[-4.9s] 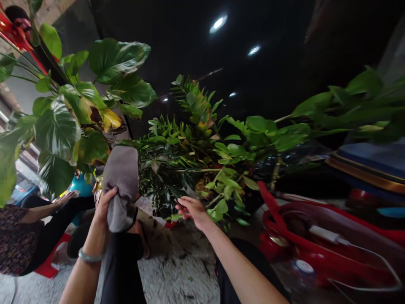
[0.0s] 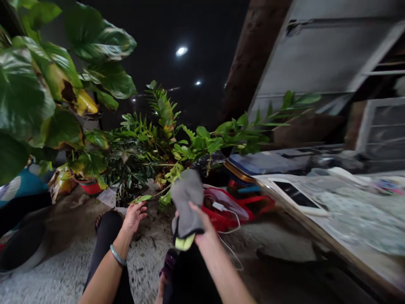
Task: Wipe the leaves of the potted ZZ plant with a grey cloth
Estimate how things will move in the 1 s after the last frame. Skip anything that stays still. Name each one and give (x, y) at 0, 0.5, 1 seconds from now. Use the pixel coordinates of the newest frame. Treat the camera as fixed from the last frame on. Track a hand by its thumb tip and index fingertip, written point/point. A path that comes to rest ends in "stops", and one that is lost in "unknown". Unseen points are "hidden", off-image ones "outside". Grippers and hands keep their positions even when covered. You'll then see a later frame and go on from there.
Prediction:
grey cloth: (188, 207) (166, 237) (162, 218)
left hand: (142, 202)/(141, 202) (115, 196)/(115, 197) (126, 192)/(127, 187)
right hand: (189, 204)/(185, 208) (173, 250)/(170, 241) (167, 220)/(165, 207)

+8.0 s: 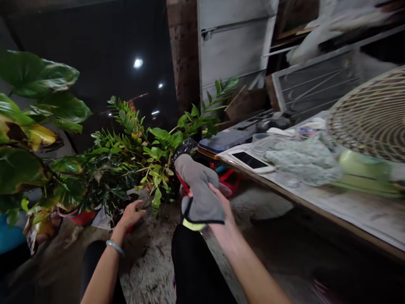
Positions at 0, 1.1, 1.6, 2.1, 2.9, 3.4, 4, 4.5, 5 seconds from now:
grey cloth: (200, 192) (164, 245) (148, 253) (128, 263) (96, 202) (90, 187) (72, 204) (73, 203) (97, 189)
left hand: (146, 211)/(145, 203) (137, 234)/(136, 227) (146, 262)/(142, 252) unknown
right hand: (205, 185)/(199, 186) (168, 251)/(163, 238) (154, 269)/(154, 252) (140, 261)/(139, 253) (124, 199)/(130, 203) (129, 203)/(134, 207) stops

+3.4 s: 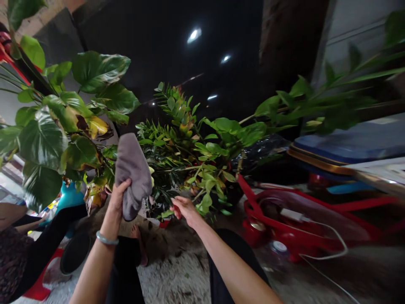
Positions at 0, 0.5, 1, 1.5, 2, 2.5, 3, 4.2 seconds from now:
grey cloth: (132, 176) (117, 187) (117, 186) (139, 180) (153, 175) (146, 185) (150, 205) hidden
left hand: (132, 183)/(130, 180) (122, 193)/(119, 189) (119, 191)/(117, 187) (138, 176)/(137, 171) (151, 176)/(151, 170) (144, 185)/(144, 178) (143, 202)/(144, 192) unknown

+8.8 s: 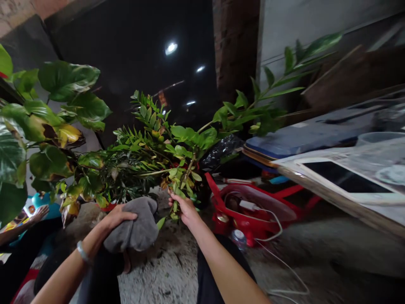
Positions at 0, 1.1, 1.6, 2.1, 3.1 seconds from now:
grey cloth: (135, 225) (109, 241) (100, 241) (108, 211) (124, 195)
left hand: (137, 214)/(138, 209) (105, 230)/(109, 222) (96, 235)/(98, 228) (109, 215)/(113, 214) (120, 197)/(121, 193)
right hand: (169, 194)/(171, 194) (162, 196)/(163, 195) (159, 195)/(159, 196) (158, 193)/(160, 195) (159, 195)/(160, 199)

